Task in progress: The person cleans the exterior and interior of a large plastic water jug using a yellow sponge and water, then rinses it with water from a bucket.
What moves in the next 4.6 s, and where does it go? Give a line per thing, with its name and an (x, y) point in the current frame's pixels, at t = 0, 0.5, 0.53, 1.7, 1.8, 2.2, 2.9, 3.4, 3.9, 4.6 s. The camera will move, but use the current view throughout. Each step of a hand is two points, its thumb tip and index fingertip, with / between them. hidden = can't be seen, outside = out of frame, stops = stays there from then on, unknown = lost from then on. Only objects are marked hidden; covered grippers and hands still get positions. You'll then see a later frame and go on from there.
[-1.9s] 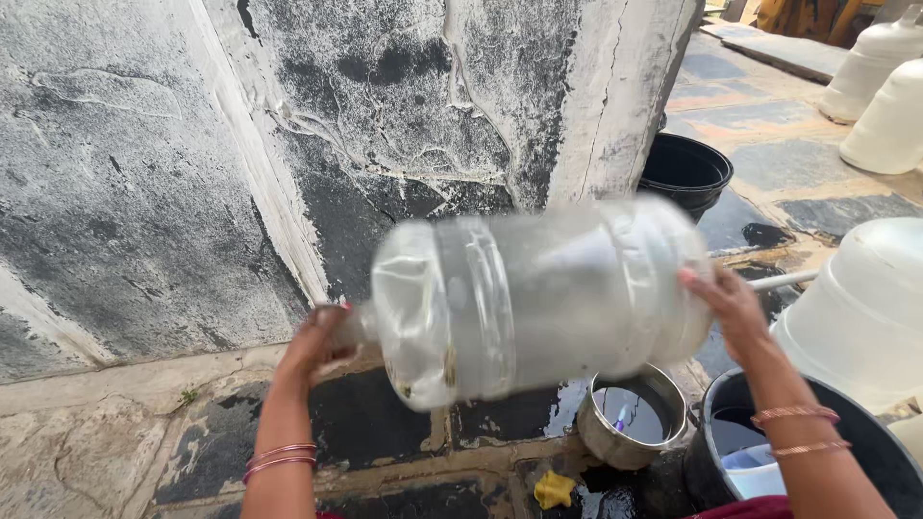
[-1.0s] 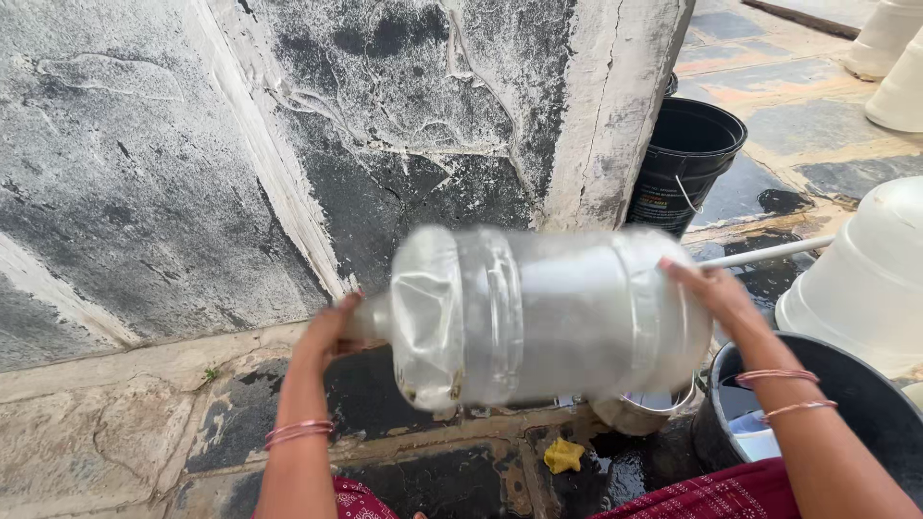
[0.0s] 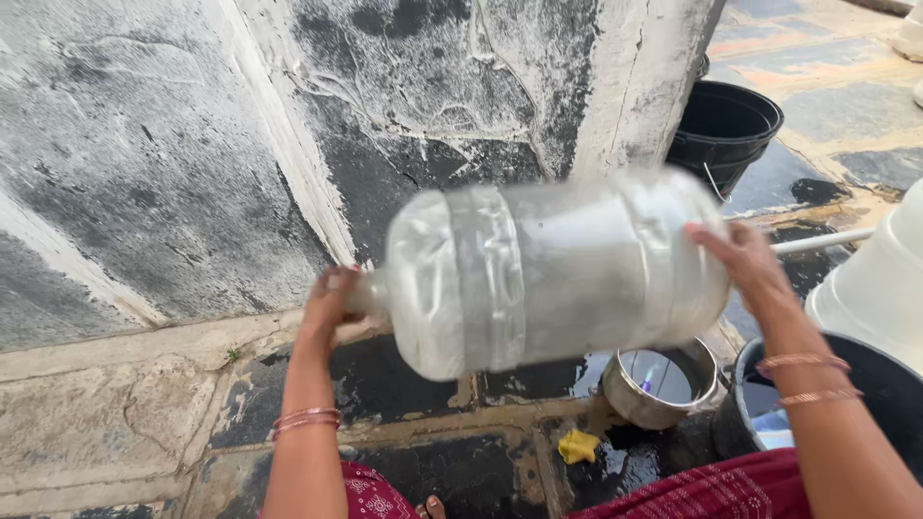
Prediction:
large clear plastic water jug: (555, 271) (550, 194) (551, 200) (567, 241) (565, 300) (571, 163) (571, 317) (605, 184) (579, 317) (590, 190)
left hand: (354, 276)/(353, 272) (311, 258)/(333, 246) (313, 256)/(334, 251) (336, 248)/(362, 265) (358, 260)/(387, 293) (298, 238)/(307, 223) (378, 283)/(390, 332) (339, 252)/(341, 247) (384, 281)/(387, 327) (306, 241)/(313, 248)
right hand: (694, 230)/(708, 226) (796, 200)/(755, 173) (793, 199)/(749, 176) (772, 207)/(736, 197) (698, 247)/(719, 261) (866, 206)/(794, 172) (694, 256)/(723, 270) (840, 217)/(803, 184) (712, 246)/(709, 251) (846, 208)/(786, 176)

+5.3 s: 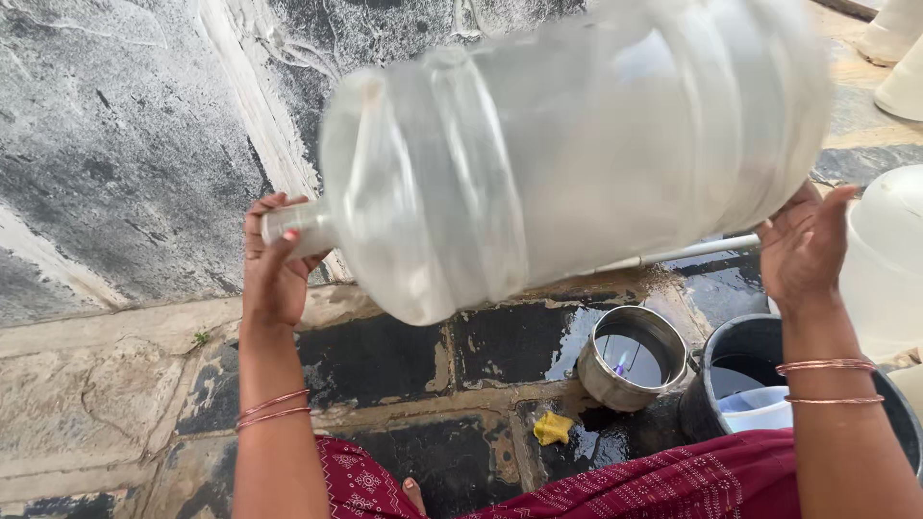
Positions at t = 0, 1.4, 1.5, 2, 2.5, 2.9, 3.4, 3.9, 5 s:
large clear plastic water jug: (565, 156) (567, 187) (556, 211) (551, 228) (548, 225) (549, 330) (565, 218) (548, 353) (530, 339)
left hand: (302, 235)/(295, 218) (306, 238)/(321, 240) (318, 238)/(345, 258) (323, 245)/(315, 235) (317, 249)/(315, 255) (364, 287)/(361, 307) (305, 241)/(319, 250) (372, 309)/(363, 334) (339, 287)/(342, 311)
right hand: (825, 194)/(764, 166) (797, 207)/(760, 182) (789, 208)/(741, 188) (758, 221)/(725, 218) (783, 225)/(740, 206) (663, 277)/(682, 304) (780, 231)/(764, 202) (655, 281)/(678, 301) (650, 280)/(659, 298)

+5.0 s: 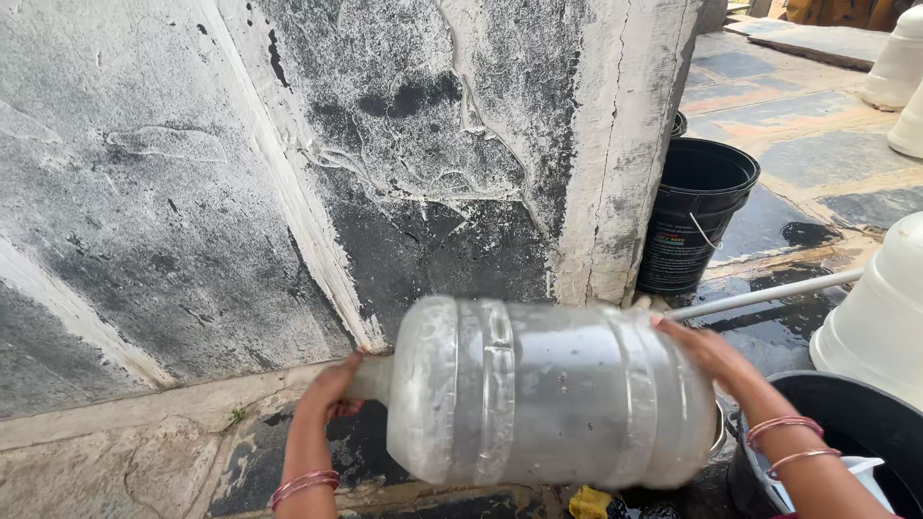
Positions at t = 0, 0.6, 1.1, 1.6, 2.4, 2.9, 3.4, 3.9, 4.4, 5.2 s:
large clear plastic water jug: (548, 394) (546, 289) (555, 375) (571, 260) (451, 396) (509, 379) (547, 253) (527, 372) (598, 241) (565, 249)
left hand: (362, 351)/(365, 374) (269, 320)/(263, 317) (367, 339)/(360, 353) (322, 315)/(324, 319) (491, 313)/(469, 283) (467, 308)/(417, 275) (357, 312)/(349, 286) (421, 313)/(377, 325) (451, 333)/(385, 233) (372, 301)/(364, 283)
right hand: (663, 327)/(677, 344) (763, 273)/(710, 254) (670, 315)/(672, 334) (803, 275)/(733, 240) (559, 366)/(572, 322) (476, 345)/(493, 300) (801, 235)/(785, 219) (682, 357)/(677, 388) (775, 254)/(728, 244) (770, 259)/(731, 243)

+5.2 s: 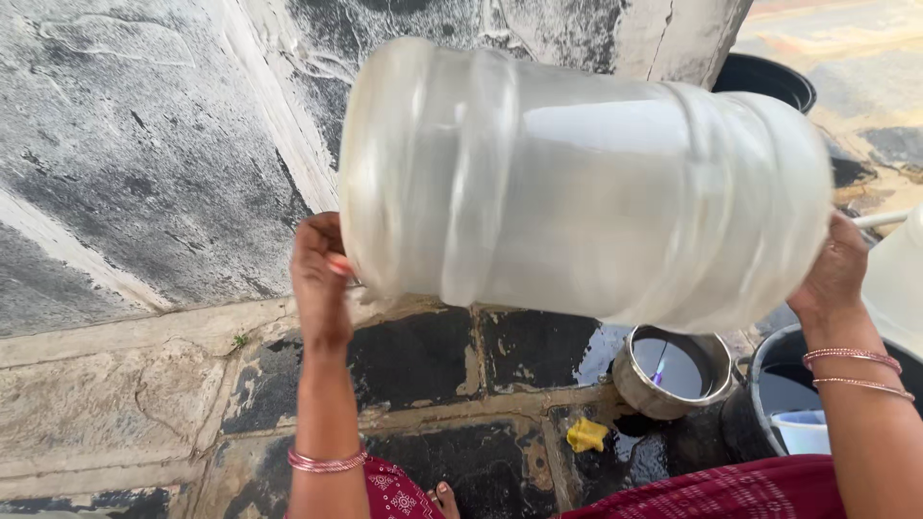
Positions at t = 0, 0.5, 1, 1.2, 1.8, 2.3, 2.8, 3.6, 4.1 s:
large clear plastic water jug: (588, 190) (537, 337) (609, 199) (630, 210) (544, 240) (558, 232) (548, 245) (548, 345) (611, 191)
left hand: (358, 249)/(350, 224) (426, 277)/(373, 283) (414, 306)/(358, 235) (430, 340)/(375, 235) (357, 248)/(359, 245) (410, 257)/(370, 225) (372, 251)/(369, 238) (429, 284)/(382, 300) (418, 300)/(358, 216)
right hand: (827, 209)/(783, 188) (704, 295)/(694, 342) (824, 213)/(780, 202) (832, 214)/(785, 195) (770, 220)/(736, 231) (784, 209)/(760, 221) (767, 231)/(739, 239) (714, 281)/(710, 327) (829, 203)/(790, 172)

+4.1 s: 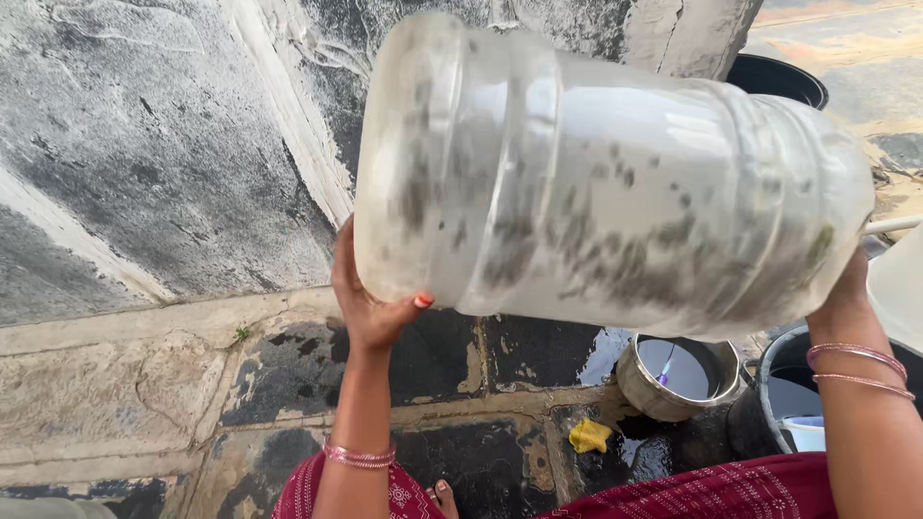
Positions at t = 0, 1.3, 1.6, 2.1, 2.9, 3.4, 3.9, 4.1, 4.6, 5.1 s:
large clear plastic water jug: (617, 187) (552, 333) (547, 251) (559, 213) (612, 192) (548, 344) (593, 195) (550, 269) (558, 179) (554, 264)
left hand: (426, 291)/(368, 208) (435, 275)/(383, 282) (387, 259)/(365, 229) (388, 263)/(351, 219) (407, 324)/(352, 220) (423, 284)/(382, 296) (393, 274)/(339, 216) (401, 254)/(357, 253) (295, 275)/(310, 237) (391, 260)/(358, 263)
right hand: (835, 203)/(796, 172) (732, 272)/(724, 320) (757, 238)/(729, 259) (788, 201)/(748, 204) (856, 193)/(794, 172) (705, 297)/(718, 344) (843, 194)/(803, 159) (761, 228)/(732, 259) (831, 194)/(797, 188) (764, 231)/(749, 260)

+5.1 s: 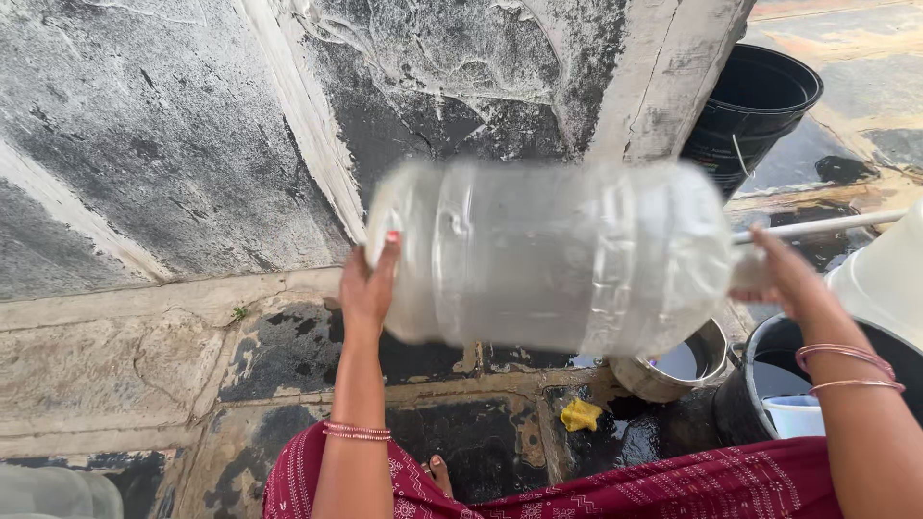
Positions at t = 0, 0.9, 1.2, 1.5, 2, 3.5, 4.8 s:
large clear plastic water jug: (551, 255) (554, 221) (549, 329) (583, 167) (555, 285) (570, 195) (601, 209)
left hand: (391, 246)/(357, 250) (376, 253)/(336, 209) (417, 268)/(382, 290) (307, 258)/(330, 212) (410, 249)/(364, 256) (371, 254)/(354, 212) (439, 278)/(389, 212)
right hand: (755, 228)/(740, 255) (798, 200)/(764, 190) (719, 262)/(721, 293) (882, 180)/(854, 171) (741, 243)/(738, 272) (837, 218)/(795, 213) (846, 193)/(801, 187)

